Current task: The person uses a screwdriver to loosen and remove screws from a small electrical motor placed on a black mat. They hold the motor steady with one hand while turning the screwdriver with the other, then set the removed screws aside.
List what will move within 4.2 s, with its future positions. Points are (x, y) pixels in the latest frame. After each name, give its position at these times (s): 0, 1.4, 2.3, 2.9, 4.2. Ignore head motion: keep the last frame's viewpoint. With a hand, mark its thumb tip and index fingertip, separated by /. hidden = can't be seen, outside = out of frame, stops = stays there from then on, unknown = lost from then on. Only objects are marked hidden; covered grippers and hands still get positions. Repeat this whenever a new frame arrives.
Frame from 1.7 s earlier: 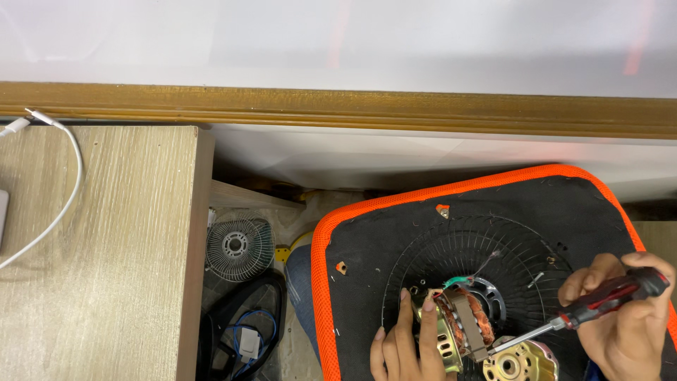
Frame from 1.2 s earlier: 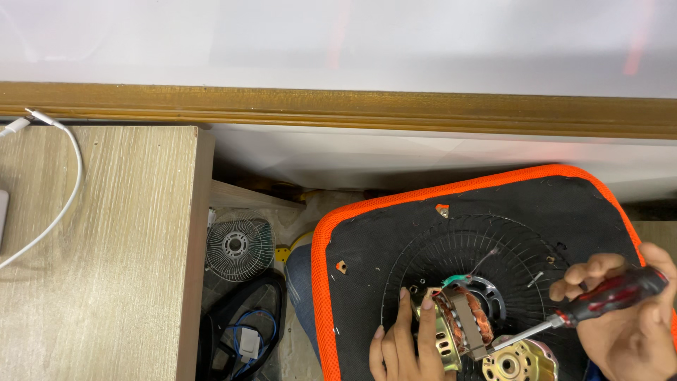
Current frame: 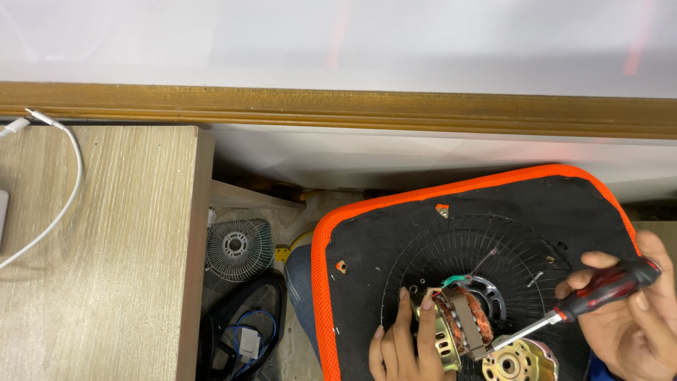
red and black screwdriver: (575, 306) (578, 309) (584, 318) (584, 325) (587, 329)
right hand: (641, 299)/(639, 251) (639, 294)/(627, 263) (643, 307)/(628, 272) (664, 306)/(637, 285) (666, 286)/(630, 252)

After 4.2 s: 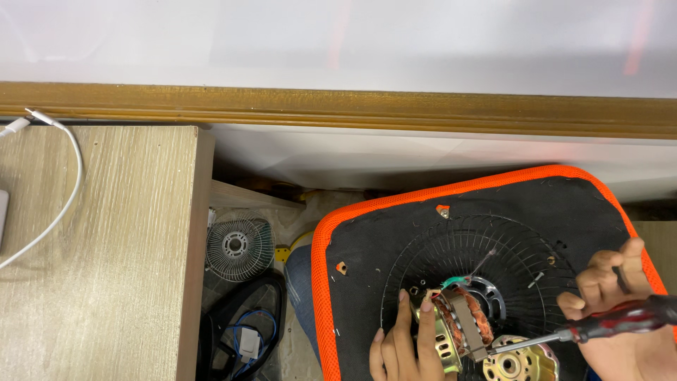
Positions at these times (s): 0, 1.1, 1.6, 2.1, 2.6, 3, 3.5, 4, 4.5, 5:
red and black screwdriver: (587, 329) (588, 331) (588, 331) (588, 332) (587, 326) (581, 312) (578, 308) (577, 308) (579, 311) (583, 315)
right hand: (667, 287)/(631, 252) (675, 311)/(645, 280) (666, 321)/(656, 307) (674, 333)/(653, 311) (675, 324)/(654, 293) (672, 325)/(637, 262) (672, 322)/(628, 263) (675, 321)/(624, 257) (671, 331)/(628, 267) (665, 291)/(631, 263)

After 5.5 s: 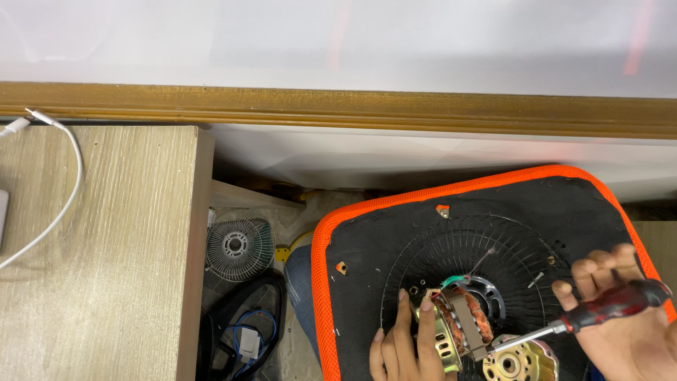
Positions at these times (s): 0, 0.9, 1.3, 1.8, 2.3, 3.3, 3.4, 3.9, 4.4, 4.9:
red and black screwdriver: (582, 316) (587, 328) (575, 303) (576, 310) (583, 321) (582, 322) (578, 312) (570, 304) (586, 325) (584, 322)
left hand: (450, 332)/(419, 300) (451, 330)/(419, 299) (450, 329)/(417, 299) (440, 315)/(418, 296) (448, 329)/(419, 300) (449, 332)/(422, 306) (458, 327)/(438, 328) (462, 329)/(455, 313) (453, 323)/(452, 324) (468, 322)/(468, 320)
right hand: outside/(618, 251) (674, 323)/(652, 301) outside/(625, 253) (675, 291)/(622, 253) (668, 318)/(627, 274) (675, 314)/(647, 300) (672, 321)/(634, 272) (674, 318)/(628, 257) (673, 300)/(633, 261) (676, 319)/(634, 268)

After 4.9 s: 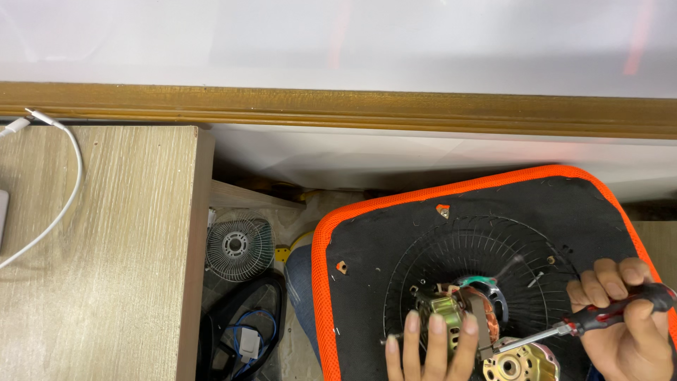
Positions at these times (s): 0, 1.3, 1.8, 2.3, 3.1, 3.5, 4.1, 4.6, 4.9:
red and black screwdriver: (584, 322) (586, 315) (583, 311) (588, 330) (587, 327) (590, 347) (586, 330) (586, 334) (586, 336)
left hand: (468, 321)/(468, 319) (469, 325)/(456, 304) (470, 323)/(455, 302) (472, 325)/(453, 302) (465, 321)/(452, 300) (462, 324)/(447, 300) (458, 323)/(444, 299) (453, 321)/(437, 296) (452, 321)/(436, 296)
right hand: (676, 318)/(634, 267) (674, 310)/(638, 267) (667, 315)/(638, 259) (675, 306)/(653, 276) (673, 321)/(657, 287) outside/(652, 274) (659, 330)/(652, 285) (668, 321)/(663, 316) outside/(668, 295)

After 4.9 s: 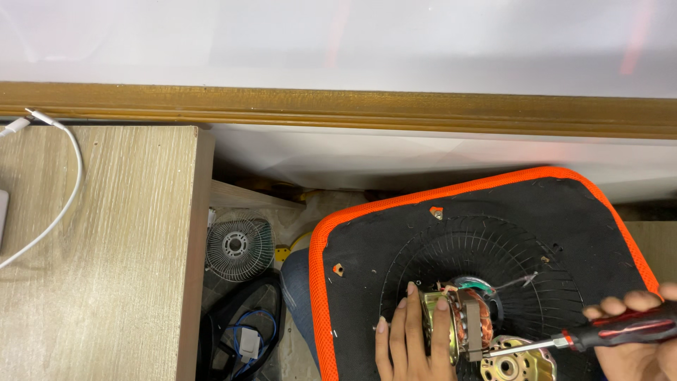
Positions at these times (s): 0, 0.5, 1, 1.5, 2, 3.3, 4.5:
red and black screwdriver: (585, 337) (580, 325) (590, 302) (605, 306) (605, 298) (588, 296) (588, 299)
small electric motor with copper windings: (455, 325) (457, 328) (458, 330) (462, 343) (475, 353) (454, 344) (500, 357)
left hand: (452, 322)/(435, 297) (453, 323)/(441, 298) (476, 321)/(467, 305) (491, 333)/(470, 330) (485, 354)/(466, 342) (448, 336)/(445, 319) (526, 359)/(517, 354)
right hand: outside/(668, 296) (666, 331)/(653, 263) (637, 296)/(637, 267) (658, 305)/(656, 276) (657, 299)/(646, 270) (648, 307)/(654, 292) (651, 307)/(652, 291)

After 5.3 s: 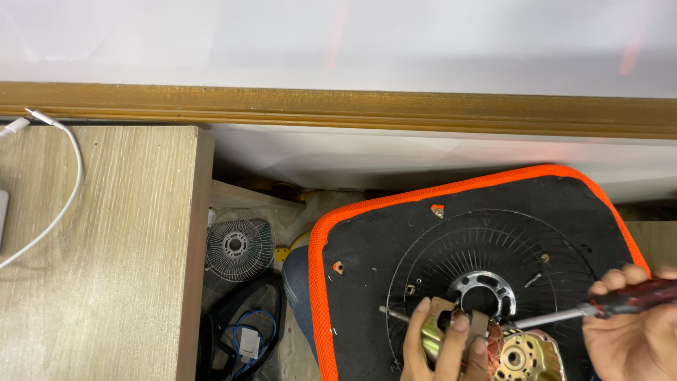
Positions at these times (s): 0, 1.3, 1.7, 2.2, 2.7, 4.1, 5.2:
red and black screwdriver: (597, 307) (597, 309) (551, 363) (528, 367) (534, 362) (585, 331) (585, 313)
small electric motor with copper windings: (461, 339) (467, 349) (458, 348) (456, 345) (457, 342) (449, 326) (454, 334)
left hand: (483, 339)/(468, 334) (447, 353)/(434, 341) (439, 352)/(420, 326) (446, 353)/(418, 330) (442, 336)/(411, 313) (466, 343)/(405, 305) (462, 350)/(408, 305)
right hand: (665, 315)/(656, 298) (656, 314)/(651, 296) (667, 365)/(666, 349) outside (671, 375)/(663, 360) outside/(676, 305) outside/(661, 291)

